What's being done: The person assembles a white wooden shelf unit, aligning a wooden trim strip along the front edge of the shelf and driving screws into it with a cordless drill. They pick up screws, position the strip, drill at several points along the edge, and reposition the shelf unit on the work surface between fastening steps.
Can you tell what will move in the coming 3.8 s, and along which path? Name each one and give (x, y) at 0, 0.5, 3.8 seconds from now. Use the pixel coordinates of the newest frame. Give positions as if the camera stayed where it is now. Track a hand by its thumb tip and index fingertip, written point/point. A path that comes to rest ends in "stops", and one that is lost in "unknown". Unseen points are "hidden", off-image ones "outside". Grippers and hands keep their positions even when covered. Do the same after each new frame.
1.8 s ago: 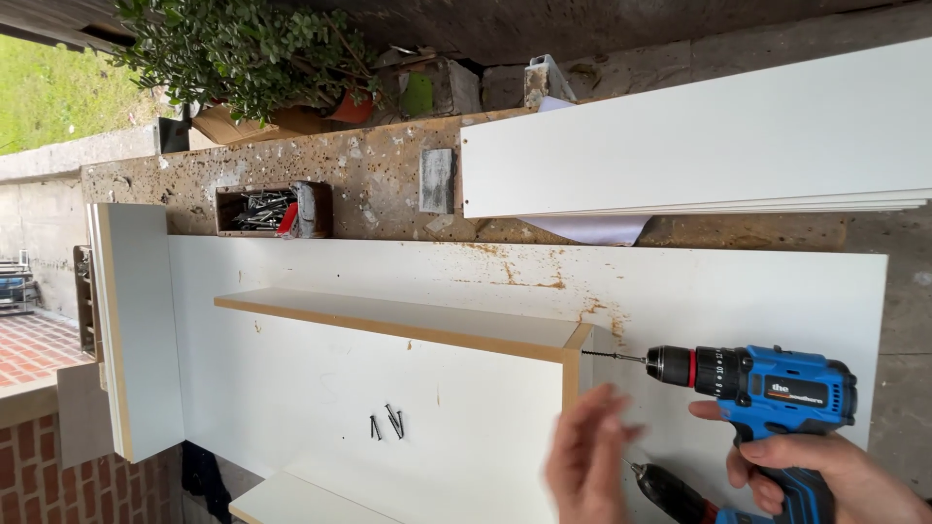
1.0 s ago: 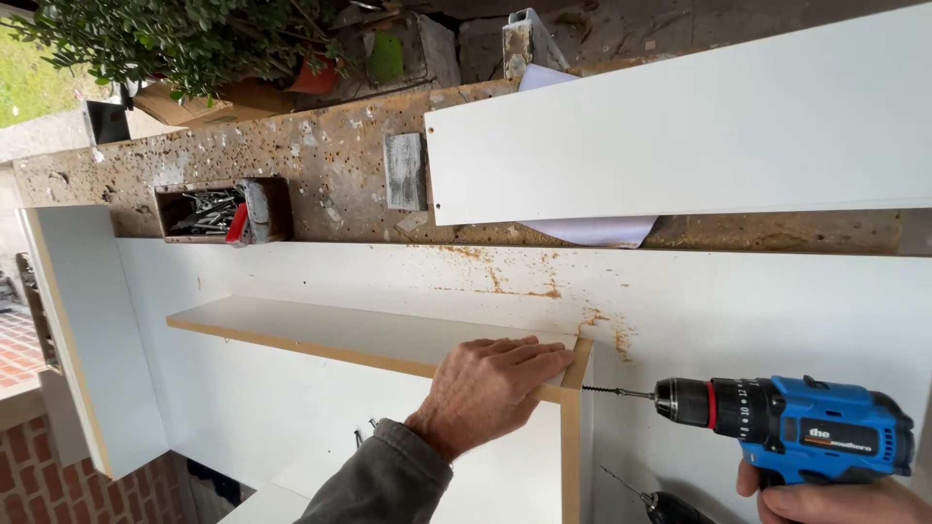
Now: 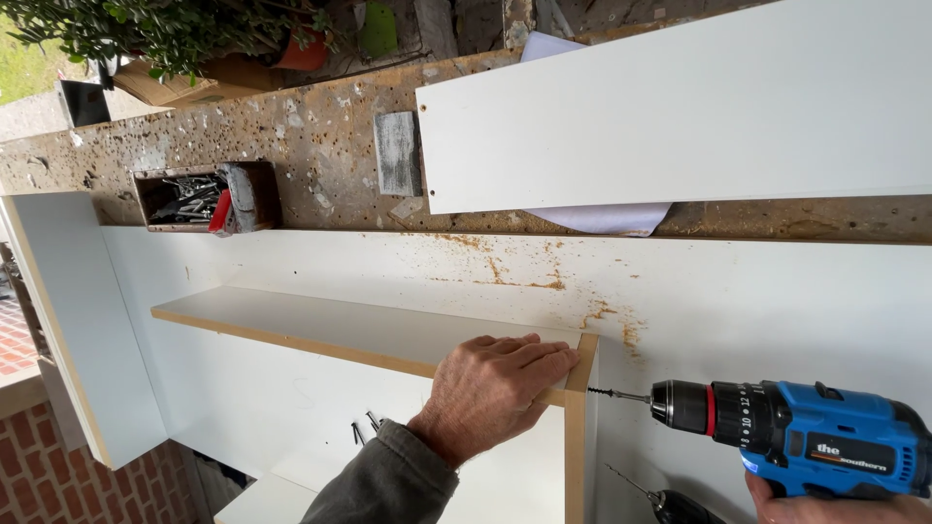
left hand: (557, 379)/(569, 358) (557, 377)/(565, 360) (690, 474)/(703, 483)
right hand: (893, 467)/(853, 470) (757, 505)/(746, 473) unknown

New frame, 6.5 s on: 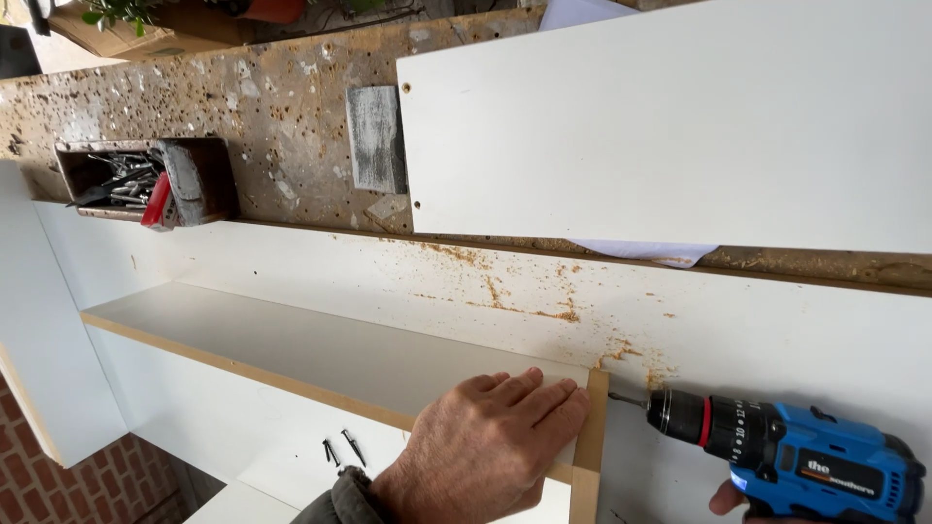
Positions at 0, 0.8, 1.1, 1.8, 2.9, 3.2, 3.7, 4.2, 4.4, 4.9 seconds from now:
blue cordless drill: (815, 463) outside outside outside outside stops
left hand: (544, 429)/(564, 403) outside/(482, 510) outside outside outside outside outside outside outside (103, 490)/(88, 471)
right hand: (839, 504)/(821, 477) outside outside outside outside outside outside outside outside outside

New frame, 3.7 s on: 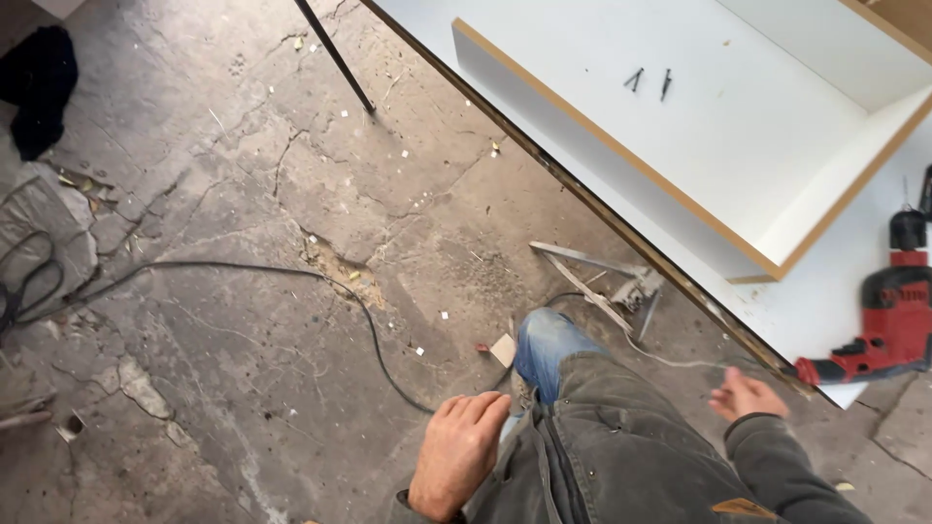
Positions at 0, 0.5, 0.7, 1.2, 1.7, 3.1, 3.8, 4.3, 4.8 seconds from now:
white U-shaped shelf frame: (815, 51) (815, 51) (815, 51) (815, 51) outside outside (509, 123) (804, 117) outside
left hand: (497, 424)/(505, 397) (408, 237)/(411, 222) (412, 129)/(417, 116) outside outside (435, 54)/(429, 57) (574, 92)/(584, 80) outside outside
right hand: (733, 370)/(731, 378) (525, 241)/(528, 242) (519, 215)/(525, 217) (521, 173)/(520, 181) (501, 100)/(488, 101) (494, 217)/(488, 195) (439, 306)/(436, 267) (493, 400)/(482, 365) unknown

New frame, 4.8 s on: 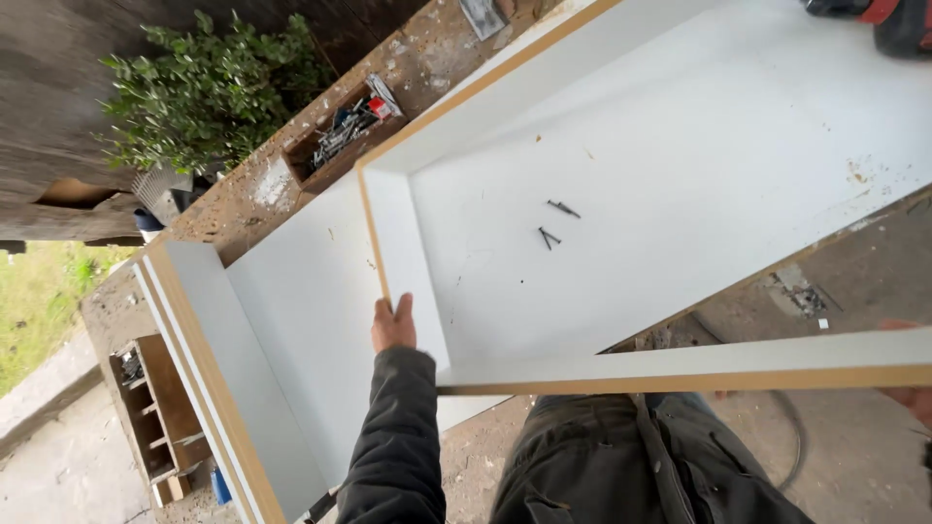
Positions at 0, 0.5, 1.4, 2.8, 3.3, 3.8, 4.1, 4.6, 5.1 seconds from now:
white U-shaped shelf frame: (532, 73) (579, 97) (576, 114) (560, 73) stops
left hand: (409, 296)/(397, 311) (428, 354)/(408, 363) (456, 388)/(443, 401) outside outside outside outside/(917, 138) outside outside

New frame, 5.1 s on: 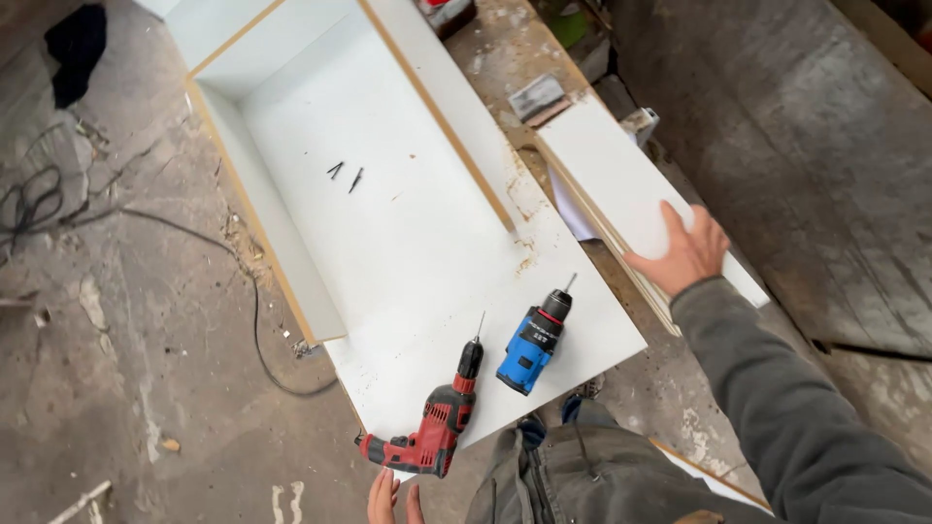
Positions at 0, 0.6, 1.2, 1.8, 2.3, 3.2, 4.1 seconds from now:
blue cordless drill: (533, 345) (533, 345) (533, 345) (533, 345) (533, 345) (525, 385) (625, 357)
red corded drill: (437, 426) (437, 426) (437, 426) (437, 426) (437, 426) (438, 448) (462, 442)
white pre-drilled panel: (641, 196) (637, 353) (300, 401) (390, 361) (410, 322) (393, 323) (393, 323)
left hand: (411, 486)/(384, 471) (372, 427)/(350, 406) (373, 454)/(355, 432) (405, 378)/(403, 353) (418, 323)/(417, 322) (436, 451)/(405, 417) (458, 476)/(427, 425)
right hand: (628, 259)/(666, 203) (704, 360)/(631, 335) (450, 460)/(399, 370) (475, 509)/(462, 452) outside/(530, 481) (487, 408)/(509, 387) (566, 429)/(581, 413)

